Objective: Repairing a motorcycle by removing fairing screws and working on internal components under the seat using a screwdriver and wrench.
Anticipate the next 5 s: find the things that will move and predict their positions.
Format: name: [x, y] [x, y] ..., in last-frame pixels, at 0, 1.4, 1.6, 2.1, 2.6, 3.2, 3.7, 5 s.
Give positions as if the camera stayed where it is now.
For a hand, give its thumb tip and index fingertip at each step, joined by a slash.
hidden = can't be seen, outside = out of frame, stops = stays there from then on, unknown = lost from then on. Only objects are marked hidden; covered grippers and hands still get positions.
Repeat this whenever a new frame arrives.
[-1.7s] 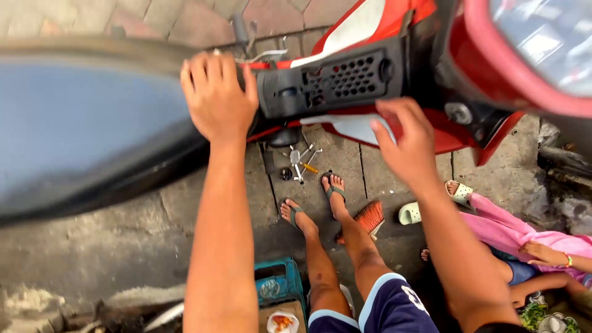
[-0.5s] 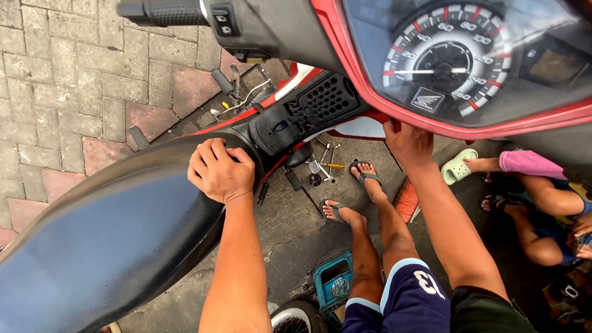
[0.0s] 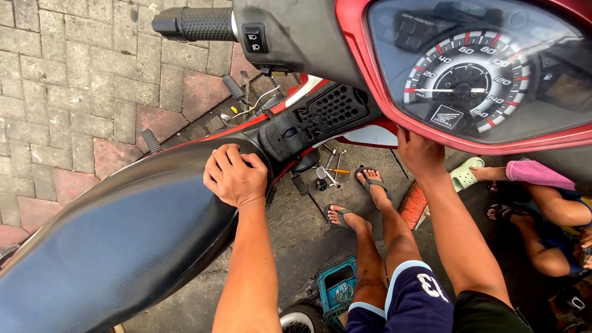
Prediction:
black perforated plastic rack panel: [319, 117] [319, 117] [319, 117] [319, 110] [268, 85] [278, 90] [301, 128] [350, 182]
right hand: [400, 123]/[405, 116] [296, 166]/[299, 164] [292, 168]/[295, 165] [335, 126]/[359, 121] [289, 69]/[292, 61] [275, 59]/[275, 64] [299, 83]/[300, 98] [332, 197]/[335, 192]

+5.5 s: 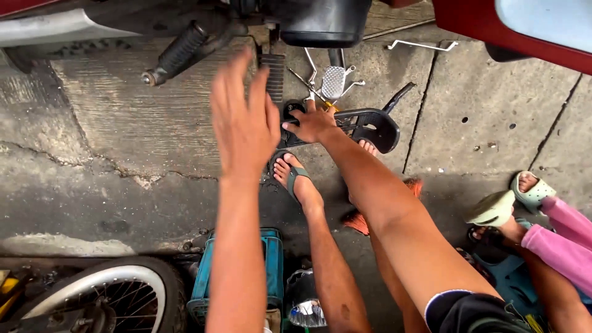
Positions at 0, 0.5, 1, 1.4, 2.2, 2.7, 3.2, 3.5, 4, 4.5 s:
black perforated plastic rack panel: [347, 127] [340, 128] [323, 119] [328, 117] [330, 115] [320, 113] [319, 114] [320, 113] [322, 125] [325, 127]
small round black screw cup: [292, 110] [293, 100] [357, 57] [373, 58] stops
left hand: [261, 94]/[265, 67] [288, 155]/[277, 130] [285, 145]/[276, 132] [292, 154]/[281, 142] [282, 165]/[276, 158] [286, 145]/[272, 134] [280, 146]/[271, 138] [282, 138]/[270, 126] [279, 146]/[276, 143] [284, 147]/[277, 141]
right hand: [283, 121]/[290, 110] [283, 116]/[300, 100] [353, 74]/[361, 61] [362, 79]/[379, 73] [368, 128]/[378, 120] [372, 133]/[371, 127] [370, 140]/[378, 134] [371, 138]/[378, 132] [375, 137]/[387, 131] [328, 100]/[335, 97]

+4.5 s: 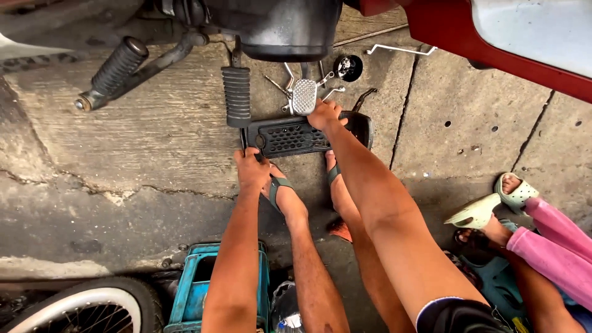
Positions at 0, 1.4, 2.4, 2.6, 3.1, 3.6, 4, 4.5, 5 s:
black perforated plastic rack panel: [305, 136] [296, 146] stops
silver offset ring wrench: [327, 96] [333, 172] hidden hidden hidden hidden hidden hidden hidden
left hand: [263, 158]/[256, 153] [330, 155]/[335, 145] unknown
right hand: [307, 109]/[314, 104] [338, 219]/[332, 196] unknown

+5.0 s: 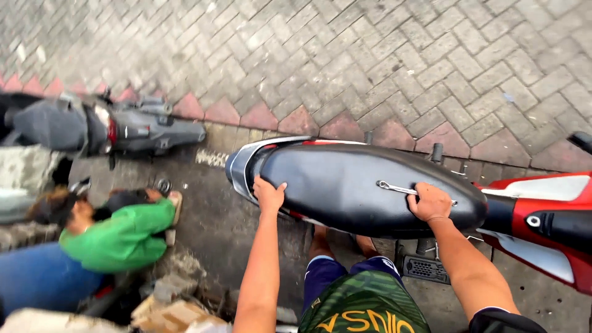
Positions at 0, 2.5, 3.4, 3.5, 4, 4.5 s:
silver offset ring wrench: [413, 192] hidden [304, 214] [302, 211] [291, 214] [290, 214]
black hinged motorcycle seat: [365, 188] outside [520, 227] stops
left hand: [282, 184]/[256, 176] [341, 203]/[344, 199] [245, 206]/[235, 198] [235, 190]/[221, 180] [251, 160]/[237, 162] [249, 160]/[236, 160]
right hand: [412, 192]/[421, 194] outside [307, 214]/[310, 219] [304, 210]/[307, 214] [294, 217]/[293, 224] [291, 217]/[291, 222]

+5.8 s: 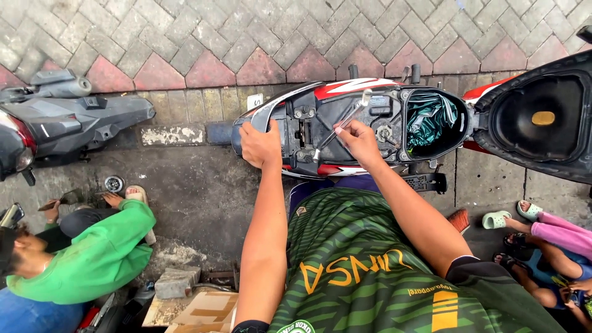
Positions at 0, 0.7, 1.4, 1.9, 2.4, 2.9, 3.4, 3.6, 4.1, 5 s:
silver offset ring wrench: [341, 125] [337, 147] [325, 168] [325, 169] [319, 172] [321, 175] [326, 167] [327, 163] [335, 143] [314, 115]
right hand: [338, 130]/[338, 131] [337, 164]/[331, 149] [329, 170]/[332, 178] [328, 171]/[332, 179] [322, 174]/[324, 186] [322, 174]/[321, 186] [327, 167]/[328, 177] [328, 164]/[330, 172] [306, 158]/[308, 148] [304, 154]/[307, 148]

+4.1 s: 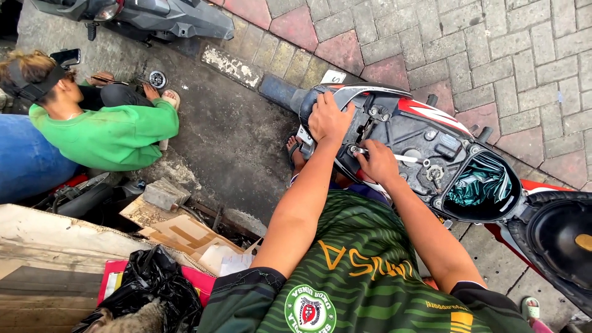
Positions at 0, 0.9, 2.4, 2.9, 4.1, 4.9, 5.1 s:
silver offset ring wrench: [390, 156] [387, 120] [373, 184] [368, 184] [387, 141] [358, 182] [359, 180]
right hand: [356, 154]/[362, 147] [356, 150]/[362, 146] [366, 153]/[366, 152] [366, 149]/[367, 148] [353, 149]/[349, 146] [353, 150]/[354, 149] [352, 151]/[353, 151]

